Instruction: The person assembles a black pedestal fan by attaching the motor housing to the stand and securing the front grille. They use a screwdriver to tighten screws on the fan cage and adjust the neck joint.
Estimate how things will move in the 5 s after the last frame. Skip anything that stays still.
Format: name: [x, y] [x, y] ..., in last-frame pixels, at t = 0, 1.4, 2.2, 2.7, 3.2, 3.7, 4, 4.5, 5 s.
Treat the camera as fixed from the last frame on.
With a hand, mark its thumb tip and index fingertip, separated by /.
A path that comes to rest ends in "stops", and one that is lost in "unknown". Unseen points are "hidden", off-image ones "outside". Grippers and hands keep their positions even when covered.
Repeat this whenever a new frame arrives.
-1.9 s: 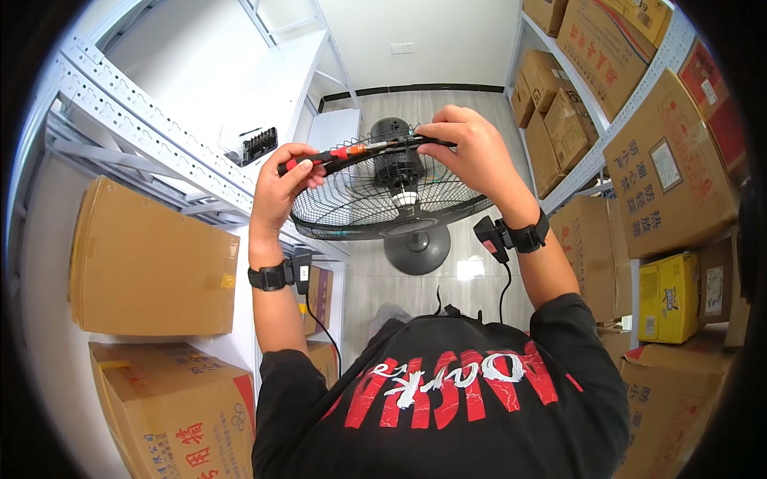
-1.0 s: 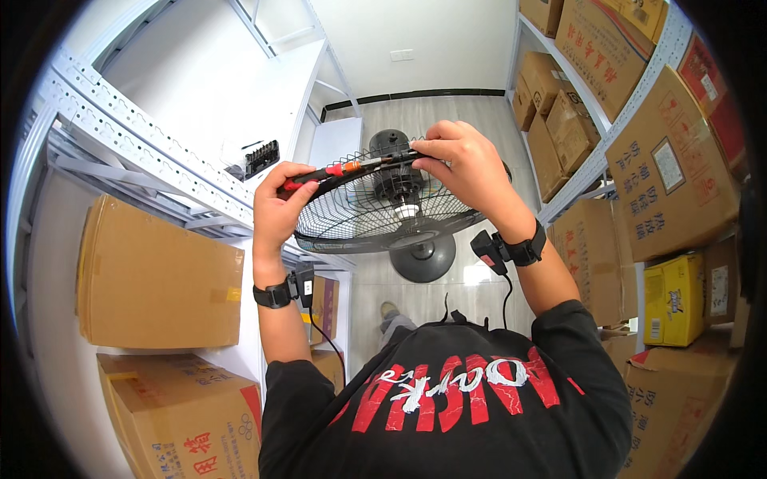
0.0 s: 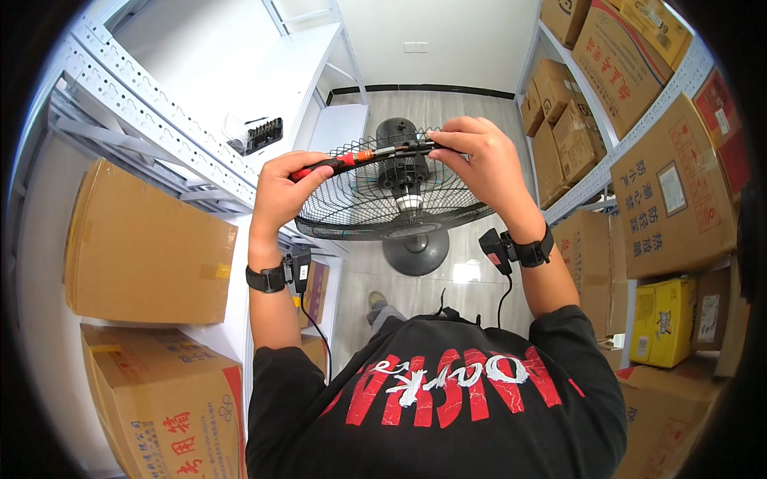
left hand: [327, 169]/[327, 160] [328, 168]/[330, 157] [332, 163]/[335, 145] [334, 157]/[331, 151] [334, 159]/[326, 153] [330, 161]/[322, 151] [336, 165]/[327, 154] stops

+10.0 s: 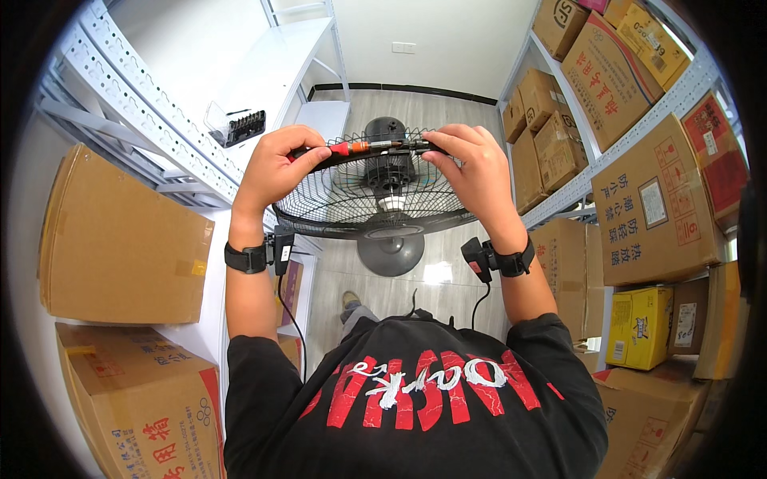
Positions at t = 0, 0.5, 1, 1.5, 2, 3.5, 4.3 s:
left hand: [327, 160]/[319, 148] [327, 154]/[320, 148] [332, 161]/[323, 153] [323, 160]/[327, 145] [324, 149]/[326, 147] [326, 156]/[324, 153] [339, 156]/[336, 147]

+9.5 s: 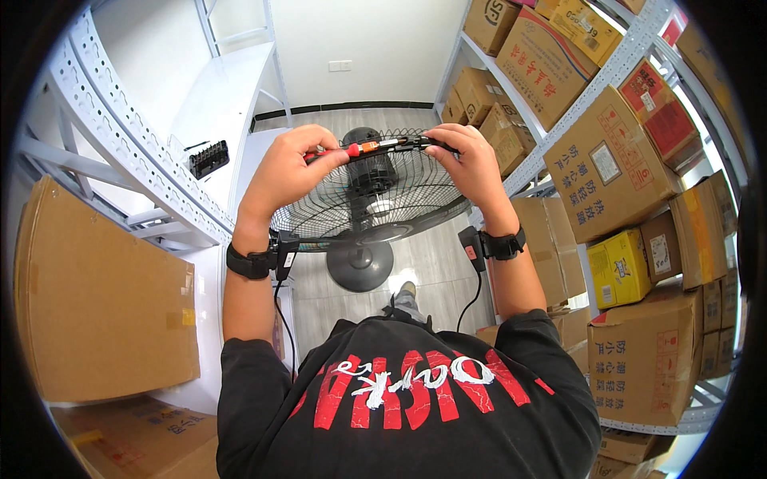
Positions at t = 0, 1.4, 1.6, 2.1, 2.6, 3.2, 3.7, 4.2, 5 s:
red and black screwdriver: [354, 150] [347, 152] [335, 151] [314, 157] [306, 195] [330, 164] [343, 157] stops
left hand: [341, 156]/[332, 152] [337, 166]/[326, 155] [326, 163]/[314, 156] [327, 178]/[310, 167] [322, 178]/[298, 187] [333, 171]/[299, 165] [330, 164]/[337, 150] [330, 160]/[341, 146] [327, 159]/[333, 152]

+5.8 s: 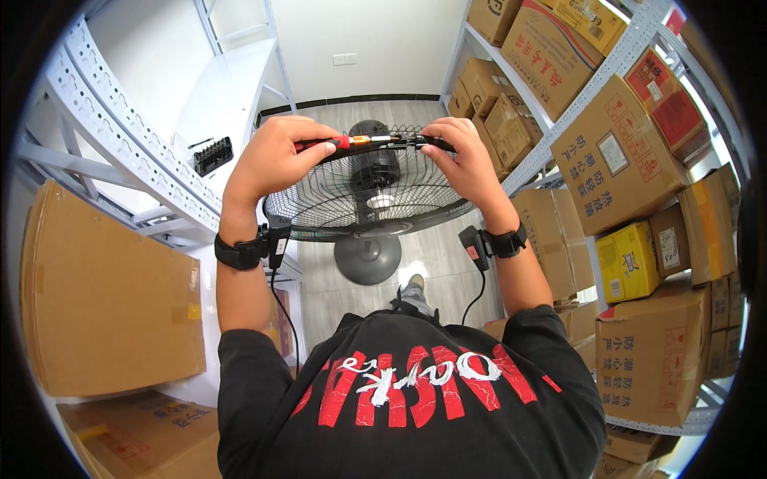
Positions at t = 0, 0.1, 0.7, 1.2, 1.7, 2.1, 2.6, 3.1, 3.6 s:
red and black screwdriver: [343, 143] [343, 144] [344, 143] [343, 144] [332, 153] [303, 159] [266, 184] [283, 203] [274, 214]
left hand: [325, 147]/[334, 139] [327, 151]/[333, 145] [336, 148]/[323, 142] [337, 146]/[324, 142] [325, 163]/[305, 152] [310, 173]/[298, 156] [283, 193]/[271, 198] [308, 219]/[282, 205] [295, 227]/[281, 225]
right hand: [424, 151]/[425, 134] [423, 150]/[425, 134] [421, 151]/[424, 134] [420, 153]/[422, 133] [422, 150]/[425, 133] [419, 151]/[423, 133] [424, 157]/[431, 137] [481, 179]/[497, 150] [480, 198]/[479, 188]

